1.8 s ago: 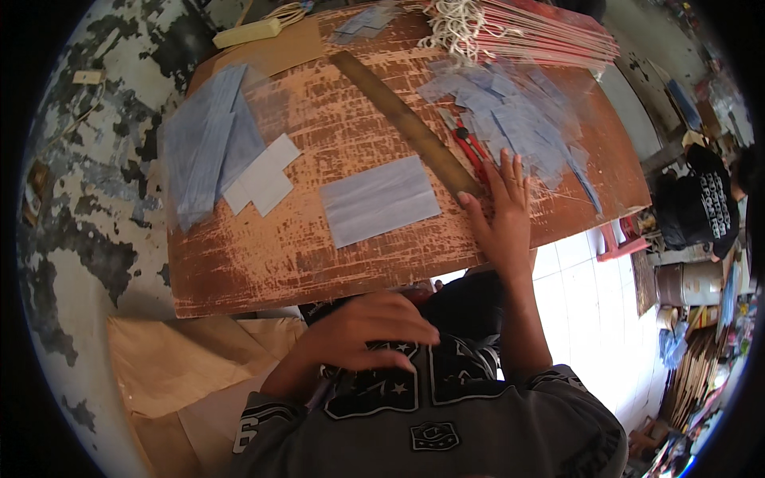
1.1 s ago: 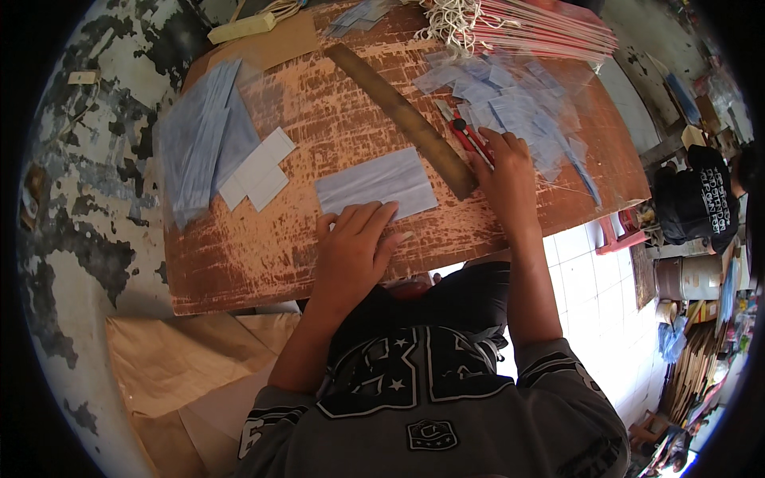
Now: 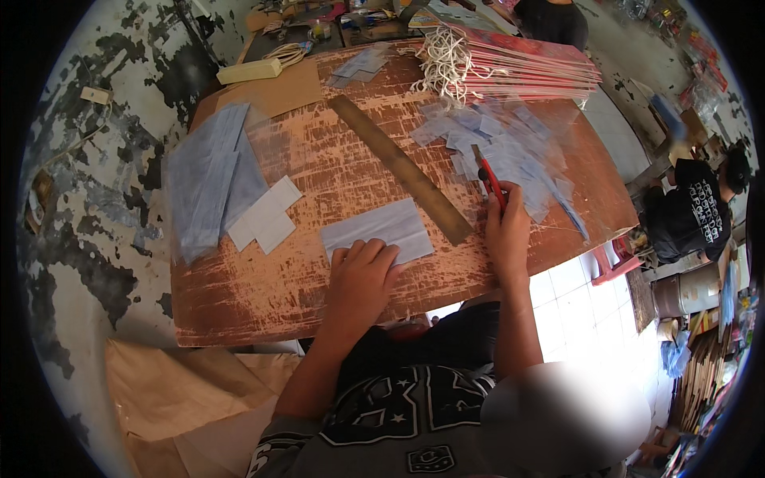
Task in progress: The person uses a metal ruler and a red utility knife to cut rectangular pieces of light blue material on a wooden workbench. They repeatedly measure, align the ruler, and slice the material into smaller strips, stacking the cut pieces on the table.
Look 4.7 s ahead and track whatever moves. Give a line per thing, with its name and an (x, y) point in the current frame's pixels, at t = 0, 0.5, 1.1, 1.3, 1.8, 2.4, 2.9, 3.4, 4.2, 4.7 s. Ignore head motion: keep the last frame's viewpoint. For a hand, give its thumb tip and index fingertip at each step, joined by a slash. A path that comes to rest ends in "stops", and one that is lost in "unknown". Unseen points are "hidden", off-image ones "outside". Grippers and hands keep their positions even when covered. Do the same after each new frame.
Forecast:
red utility knife: (490, 178) (475, 186) (479, 193) stops
left hand: (400, 270)/(397, 252) (399, 271)/(394, 246) (323, 278)/(314, 261) (328, 280)/(320, 264) (335, 286)/(330, 269) (342, 288)/(334, 270) (341, 292)/(332, 272) (338, 292)/(331, 272) (329, 286)/(322, 269) (363, 310)/(365, 302)
right hand: (492, 197)/(496, 189) (485, 197)/(488, 193) (472, 219)/(475, 209) (440, 237)/(443, 232) (442, 237)/(447, 233) (444, 238)/(448, 234) (440, 241)/(443, 235) (440, 241)/(443, 237) (462, 230)/(468, 214) (456, 241)/(463, 218)

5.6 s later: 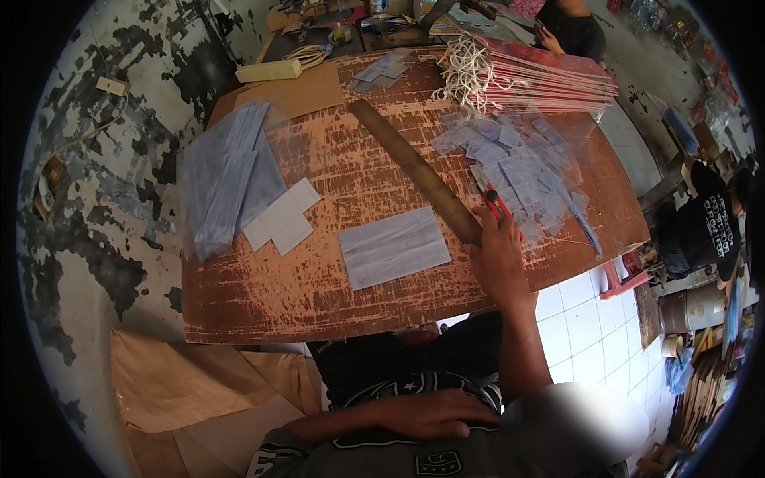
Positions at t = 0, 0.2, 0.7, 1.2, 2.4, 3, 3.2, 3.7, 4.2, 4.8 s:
brownish metal ruler: (420, 172) (418, 171) (415, 168) (427, 178) (407, 198) (410, 204) (410, 204) (406, 207) (400, 210) (395, 211)
left hand: (464, 435)/(499, 415) (480, 422)/(495, 418) (487, 425)/(490, 422) (491, 404)/(493, 402) (489, 409)/(486, 402) (461, 400)/(457, 384) (427, 316)/(419, 293) (394, 264)/(386, 243) (403, 276)/(389, 247) (399, 273)/(385, 250)
right hand: (474, 247)/(480, 209) (473, 243)/(480, 204) (470, 229)/(474, 220) (487, 223)/(468, 226) (438, 276)/(425, 264) (417, 303)/(443, 250) (417, 303)/(445, 251) (413, 304)/(439, 256) (409, 313)/(434, 262) (404, 318)/(428, 266)

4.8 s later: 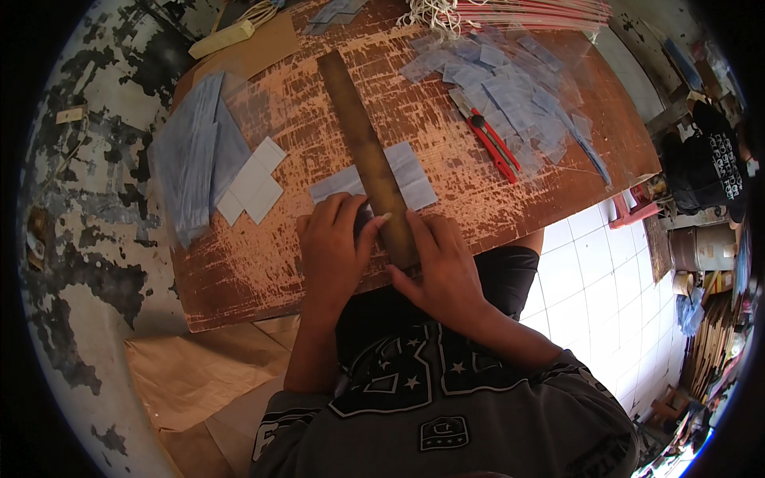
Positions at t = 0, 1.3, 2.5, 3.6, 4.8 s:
right hand: (395, 270)/(413, 210) (396, 266)/(415, 220) (396, 262)/(413, 231) stops

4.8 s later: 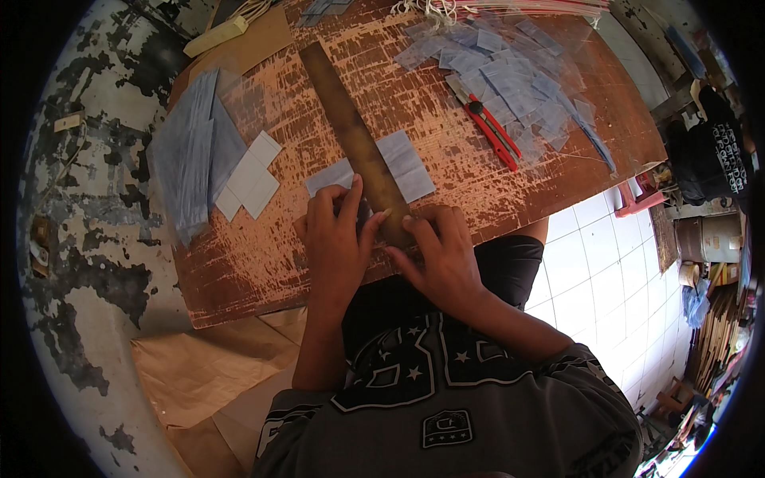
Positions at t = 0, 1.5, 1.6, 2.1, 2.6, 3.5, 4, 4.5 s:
left hand: (382, 218)/(359, 180) (384, 218)/(359, 180) (383, 217)/(359, 179) (383, 218)/(361, 179) (387, 216)/(362, 179) (383, 206)/(352, 166) (369, 194)/(346, 167) (368, 192)/(347, 169)
right hand: (395, 251)/(408, 220) (395, 253)/(408, 220) (395, 253)/(408, 220) (396, 251)/(408, 221) (425, 232)/(429, 206) (486, 134)/(497, 115) (482, 134)/(493, 115) (478, 134)/(490, 113)

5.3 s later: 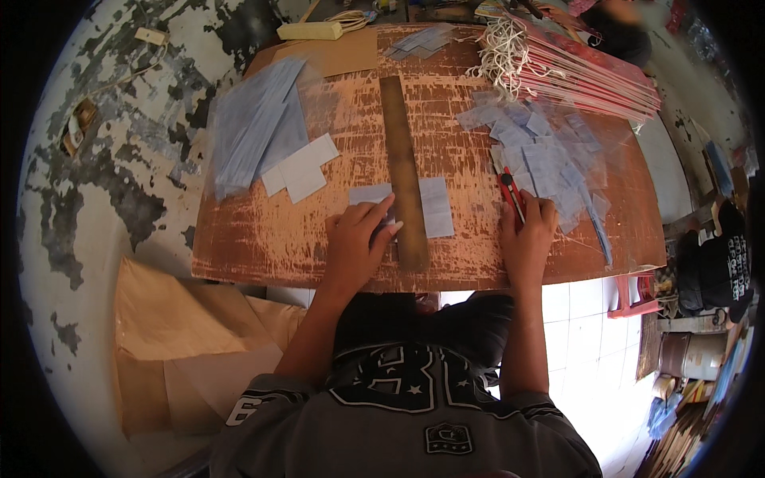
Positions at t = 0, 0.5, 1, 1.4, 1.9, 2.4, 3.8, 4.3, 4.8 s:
left hand: (396, 230)/(392, 198) (397, 240)/(398, 204) (403, 254)/(401, 212) (401, 256)/(400, 213) (400, 249)/(396, 210) stops
right hand: (510, 208)/(524, 191) (517, 209)/(528, 195) (519, 209)/(529, 197) (520, 209)/(532, 198) (515, 210)/(530, 193) (509, 216)/(521, 199) (508, 215)/(516, 203) (506, 214)/(515, 204) (513, 211)/(520, 208)

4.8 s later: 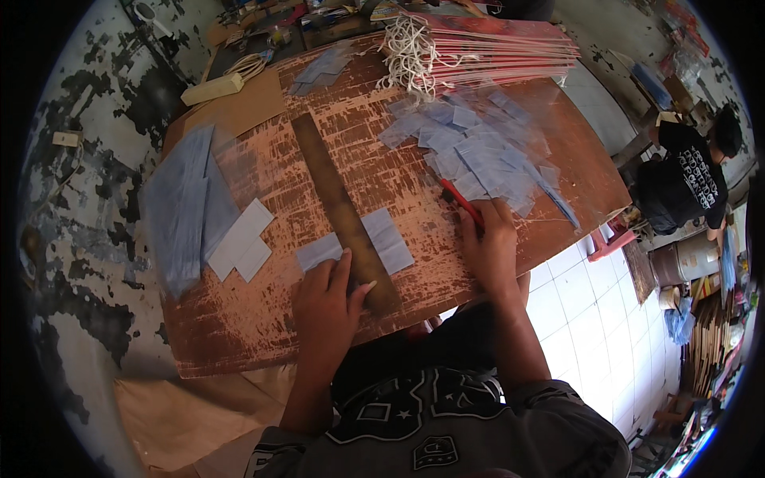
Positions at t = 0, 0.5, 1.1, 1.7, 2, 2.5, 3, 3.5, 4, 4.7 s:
red utility knife: (460, 200) (472, 192) (480, 188) (499, 185) (495, 185) (496, 186) (498, 184) (504, 197) (500, 204) (497, 204)
left hand: (370, 288)/(348, 253) (373, 286)/(348, 251) (376, 290)/(349, 249) (377, 287)/(349, 248) (375, 288)/(348, 249) (376, 290)/(349, 251) (381, 290)/(347, 248) (388, 298)/(354, 250) (387, 301)/(358, 253) unknown
right hand: (465, 214)/(471, 207) (476, 206)/(481, 203) (483, 205)/(493, 193) (492, 210)/(499, 199) (490, 211)/(497, 201) (489, 212)/(496, 200) (489, 210)/(497, 196) (486, 208)/(498, 204) (492, 208)/(497, 211) (488, 209)/(495, 210)

